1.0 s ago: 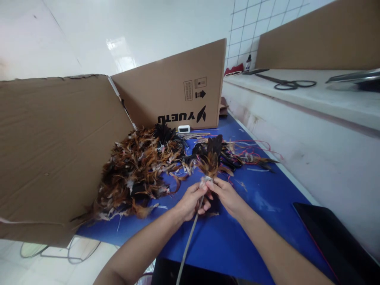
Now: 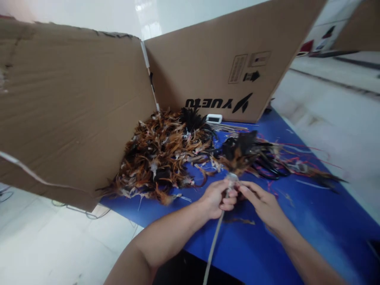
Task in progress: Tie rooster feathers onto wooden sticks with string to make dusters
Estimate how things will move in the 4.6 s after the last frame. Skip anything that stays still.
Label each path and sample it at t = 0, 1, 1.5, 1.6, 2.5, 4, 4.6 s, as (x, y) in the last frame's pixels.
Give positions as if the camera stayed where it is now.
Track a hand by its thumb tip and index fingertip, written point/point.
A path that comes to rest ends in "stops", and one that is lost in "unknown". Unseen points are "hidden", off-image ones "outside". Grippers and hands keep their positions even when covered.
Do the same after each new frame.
feather duster on wooden stick: (231, 182) (213, 162) (212, 163) (212, 162) (213, 163) (219, 173) (220, 178)
bunch of red strings: (285, 162) (255, 160) (241, 174) (244, 173) (279, 175) stops
left hand: (232, 180)/(237, 185) (215, 163)/(218, 164) (214, 163)/(215, 165) (214, 164)/(215, 167) (214, 163)/(215, 169) (221, 171)/(225, 176) (222, 175)/(219, 178)
right hand: (240, 187)/(235, 183) (235, 171)/(231, 161) (234, 189)/(224, 184) (242, 185)/(234, 178) (301, 138)/(298, 139) (241, 221)/(233, 214) (172, 197)/(171, 198)

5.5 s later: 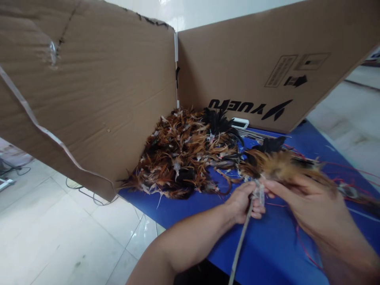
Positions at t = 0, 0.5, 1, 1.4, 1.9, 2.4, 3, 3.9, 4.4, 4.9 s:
feather duster on wooden stick: (255, 186) (256, 188) (261, 190) (263, 192) (263, 194) (266, 194) (266, 195) (259, 195) (264, 196) (262, 194)
brown feather tuft: (274, 170) (304, 181) (303, 183) (295, 182) (284, 180) (286, 180) (282, 181) (269, 180) (272, 181) (272, 178)
brown feather tuft: hidden hidden hidden hidden hidden hidden hidden hidden (201, 179) (218, 168)
left hand: (258, 182)/(262, 194) (260, 184)/(260, 187) (271, 188)/(268, 194) (264, 187)/(268, 193) (269, 194)/(268, 193) (277, 191)/(276, 198) (280, 194)/(279, 201) (269, 190)/(268, 198) (265, 191)/(267, 199) (267, 189)/(268, 198)
right hand: (260, 180)/(264, 180) (288, 187)/(291, 185) (288, 187)/(286, 186) (281, 186)/(281, 191) (276, 188)/(278, 195) (273, 189)/(277, 194) (269, 189)/(269, 194) (262, 192)/(257, 191) (197, 189)/(202, 189) (213, 173)/(215, 180)

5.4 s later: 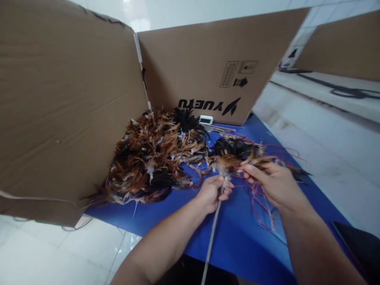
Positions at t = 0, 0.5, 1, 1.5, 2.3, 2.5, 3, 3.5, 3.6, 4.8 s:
feather duster on wooden stick: (224, 180) (230, 183) (230, 183) (232, 183) (231, 184) (232, 183) (232, 184) (233, 183) (233, 183) (230, 184)
brown feather tuft: (252, 162) (242, 172) (239, 169) (238, 170) (237, 171) (237, 171) (238, 171) (239, 170) (240, 170) (235, 171)
left hand: (227, 177)/(229, 183) (235, 182)/(235, 184) (235, 182)/(235, 185) (236, 182)/(234, 186) (238, 181)/(234, 189) (238, 180)/(233, 189) (239, 181)/(235, 190) (238, 180)/(235, 189) (238, 180)/(235, 189) (238, 184)/(232, 188)
right hand: (243, 166)/(241, 166) (236, 177)/(235, 182) (233, 177)/(235, 176) (235, 177)/(233, 184) (232, 178)/(232, 183) (234, 178)/(233, 184) (233, 177)/(232, 185) (232, 177)/(232, 183) (232, 177)/(232, 184) (230, 178)/(231, 180)

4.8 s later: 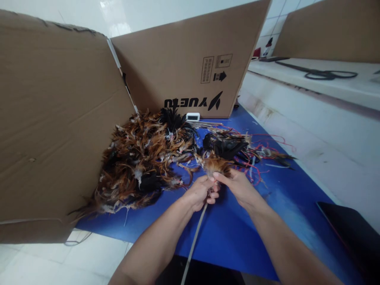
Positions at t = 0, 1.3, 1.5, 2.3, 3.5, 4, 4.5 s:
brown feather tuft: hidden hidden hidden (170, 171) (230, 171) stops
left hand: (220, 179)/(217, 183) (218, 176)/(218, 188) (219, 179)/(219, 188) (218, 185)/(219, 189) (219, 175)/(228, 187) (221, 177)/(226, 187) (222, 178)/(223, 187)
right hand: (214, 174)/(216, 175) (221, 172)/(225, 171) (214, 172)/(214, 167) (178, 177)/(179, 177) (227, 177)/(226, 179) (224, 177)/(224, 177) (223, 177)/(222, 175)

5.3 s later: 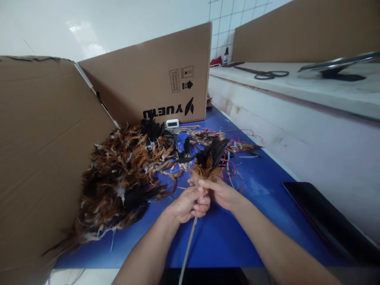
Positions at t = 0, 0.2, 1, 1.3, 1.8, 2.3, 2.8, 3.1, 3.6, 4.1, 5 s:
feather duster on wooden stick: (202, 187) (203, 189) (205, 189) (203, 189) (200, 189) (198, 185) (195, 185) (198, 187) (194, 185) (193, 187) (193, 182)
brown feather tuft: hidden hidden hidden hidden hidden hidden (169, 181) (169, 181) (164, 171) (174, 168) (201, 171)
left hand: (205, 186)/(205, 194) (207, 189)/(207, 197) (204, 186)/(216, 201) (205, 184)/(209, 196) (207, 191)/(203, 198) (207, 188)/(204, 197) (204, 189)/(200, 195) (208, 194)/(203, 197) (204, 195)/(200, 197) (201, 187)/(198, 194) (200, 184)/(200, 191)
right hand: (199, 182)/(197, 187) (200, 183)/(202, 188) (198, 178)/(202, 193) (196, 179)/(200, 189) (193, 180)/(198, 192) (199, 177)/(199, 188) (215, 166)/(214, 162) (171, 181)/(168, 182) (165, 176)/(167, 175) (168, 159)/(169, 156) (207, 181)/(207, 179)

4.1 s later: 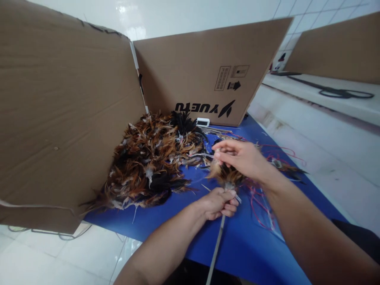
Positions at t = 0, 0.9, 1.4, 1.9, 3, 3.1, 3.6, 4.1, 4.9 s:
brown feather tuft: (216, 165) (238, 176) (254, 171) (255, 177) (256, 181) (255, 181) (258, 181) (275, 177) (244, 182)
left hand: (241, 193)/(233, 198) (240, 189)/(235, 196) (241, 189)/(238, 195) (239, 186)/(235, 194) (241, 187)/(239, 195) (242, 188)/(241, 197) (245, 189)/(241, 195) (242, 187)/(243, 200) (243, 187)/(240, 197)
right hand: (214, 154)/(213, 152) (245, 189)/(243, 187) (255, 184)/(252, 181) (253, 188)/(252, 189) (255, 191)/(255, 195) (254, 191)/(254, 195) (255, 192)/(248, 187) (269, 185)/(270, 187) (243, 193)/(244, 199)

